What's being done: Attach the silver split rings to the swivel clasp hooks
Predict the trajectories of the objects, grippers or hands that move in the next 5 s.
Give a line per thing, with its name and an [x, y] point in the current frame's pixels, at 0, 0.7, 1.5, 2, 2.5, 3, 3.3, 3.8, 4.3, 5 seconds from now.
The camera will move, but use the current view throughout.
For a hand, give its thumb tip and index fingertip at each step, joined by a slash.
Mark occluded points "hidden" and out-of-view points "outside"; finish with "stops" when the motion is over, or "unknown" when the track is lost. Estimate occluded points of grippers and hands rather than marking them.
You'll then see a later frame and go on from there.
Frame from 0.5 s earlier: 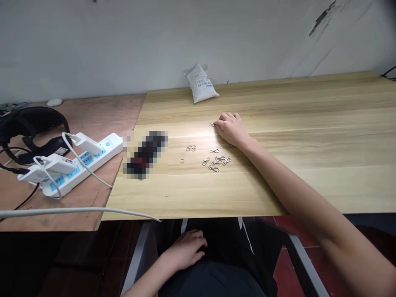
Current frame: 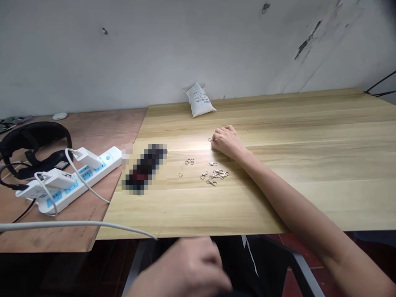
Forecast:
silver swivel clasp hook: [212, 140] [212, 142] [210, 141] [205, 141] [206, 144] [203, 150] [204, 149] [201, 151] [204, 147] [200, 153]
silver split ring: [210, 139] [209, 142] [207, 139] [202, 139] hidden hidden hidden [199, 147] [200, 144] [198, 152]
left hand: [216, 268]/[220, 277] [137, 172]/[120, 161] [209, 141]/[207, 143] [204, 142]/[203, 144] [207, 145]/[206, 145] [203, 147]/[202, 149] [204, 149]/[203, 152] [197, 147]/[199, 148] [198, 145]/[199, 146] [197, 151]/[198, 153]
right hand: [215, 139]/[215, 142] [212, 143]/[214, 145] [208, 137]/[207, 143] [204, 143]/[200, 140] [205, 147]/[202, 149] [204, 148]/[199, 150] [202, 150]/[200, 154] [202, 152]/[205, 156] [208, 149]/[209, 151] [204, 157]/[201, 164]

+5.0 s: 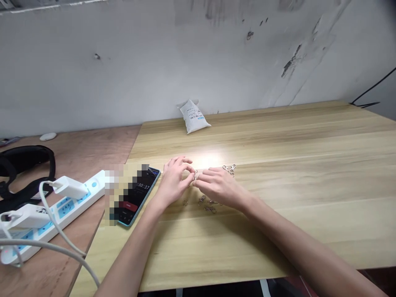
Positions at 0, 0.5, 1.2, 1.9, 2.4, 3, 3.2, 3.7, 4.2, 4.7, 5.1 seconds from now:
silver swivel clasp hook: [196, 177] [197, 185] hidden hidden hidden hidden hidden hidden hidden hidden hidden
silver split ring: [194, 174] [186, 185] hidden hidden hidden hidden hidden hidden hidden hidden hidden
left hand: [193, 173]/[194, 176] [184, 185]/[186, 187] [194, 193]/[197, 183] [201, 182]/[201, 175] [204, 177]/[206, 175] [201, 174]/[203, 173] [203, 173]/[205, 170] [199, 166]/[201, 168] [198, 169]/[199, 170] [199, 172]/[200, 173] [196, 171]/[197, 174]
right hand: [201, 181]/[198, 190] [203, 185]/[201, 185] [206, 208]/[203, 200] [238, 175]/[230, 169] [223, 169]/[219, 169] [212, 164]/[211, 168] [208, 163]/[205, 164] [203, 171]/[199, 170] [205, 166]/[205, 170] [202, 173]/[198, 172] [204, 174]/[200, 174]

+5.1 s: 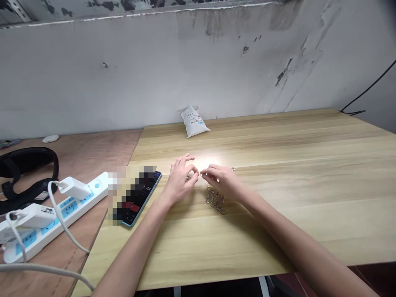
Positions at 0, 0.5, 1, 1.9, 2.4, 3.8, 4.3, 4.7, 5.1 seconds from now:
right hand: [204, 175]/[200, 176] [202, 177]/[201, 178] [204, 169]/[203, 176] [204, 169]/[202, 175] [202, 171]/[203, 178] [203, 173]/[201, 180] [203, 175]/[207, 187] [203, 175]/[202, 182] [205, 175]/[203, 179]

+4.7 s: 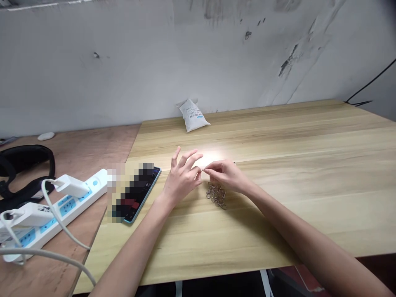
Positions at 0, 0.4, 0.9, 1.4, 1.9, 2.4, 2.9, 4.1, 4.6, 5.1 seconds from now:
silver swivel clasp hook: [203, 170] [200, 168] [200, 169] [203, 168] [204, 185] [204, 185] [204, 185] hidden hidden hidden
silver split ring: hidden [198, 167] [198, 167] [200, 169] [198, 160] [196, 152] hidden hidden hidden hidden
silver swivel clasp hook: hidden hidden hidden hidden hidden [229, 166] [229, 166] [203, 171] stops
left hand: [198, 170]/[200, 174] [196, 166]/[196, 169] [197, 166]/[198, 168] [198, 170]/[198, 172] [188, 174]/[187, 178] [188, 173]/[188, 176] [206, 162]/[205, 155] [200, 172]/[202, 173] [200, 171]/[200, 174] [200, 172]/[199, 176]
right hand: [204, 171]/[203, 177] [205, 170]/[204, 174] [203, 168]/[202, 170] [205, 168]/[203, 170] [208, 181]/[206, 179] [231, 168]/[229, 164] [234, 165]/[233, 168] [203, 173]/[201, 172] [205, 173]/[199, 174] [206, 175]/[202, 177]

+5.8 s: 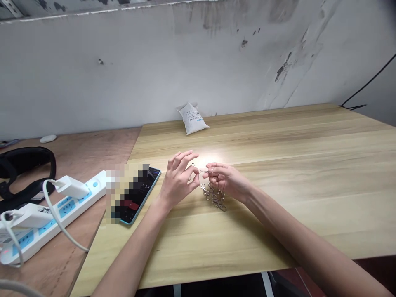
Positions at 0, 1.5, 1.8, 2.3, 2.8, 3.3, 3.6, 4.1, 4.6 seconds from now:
silver split ring: [200, 172] [193, 164] hidden hidden hidden hidden hidden hidden hidden
silver swivel clasp hook: hidden hidden [225, 173] [226, 176] [208, 170] [203, 169] stops
left hand: [196, 174]/[198, 176] [190, 176]/[191, 174] [193, 174]/[195, 176] [190, 179]/[192, 182] [198, 179]/[198, 177] [199, 174]/[200, 174] [198, 173]/[201, 171] [193, 172]/[200, 171] [194, 171]/[199, 174]
right hand: [207, 169]/[207, 166] [213, 176]/[211, 177] [228, 176]/[228, 176] [233, 175]/[232, 181] [208, 168]/[209, 169] [202, 169]/[206, 170] [202, 170]/[207, 172] [205, 169]/[207, 170] [206, 168]/[207, 170]

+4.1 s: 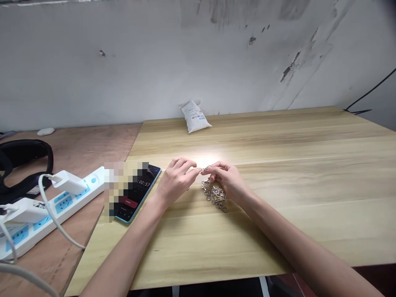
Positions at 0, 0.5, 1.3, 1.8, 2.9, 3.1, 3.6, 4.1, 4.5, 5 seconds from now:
left hand: [194, 171]/[201, 171] [196, 171]/[200, 174] [198, 175]/[203, 176] [193, 176]/[194, 178] [196, 170]/[198, 172] [195, 171]/[198, 172] [198, 173]/[199, 174] [199, 173]/[200, 172] [201, 174]/[202, 172] [202, 171]/[197, 166]
right hand: [207, 169]/[209, 170] [208, 168]/[209, 170] [207, 177]/[201, 181] [210, 170]/[212, 171] [207, 169]/[208, 173] [206, 171]/[206, 174] [208, 169]/[207, 169] [200, 177]/[199, 170] [200, 176]/[197, 173] [201, 175]/[198, 175]

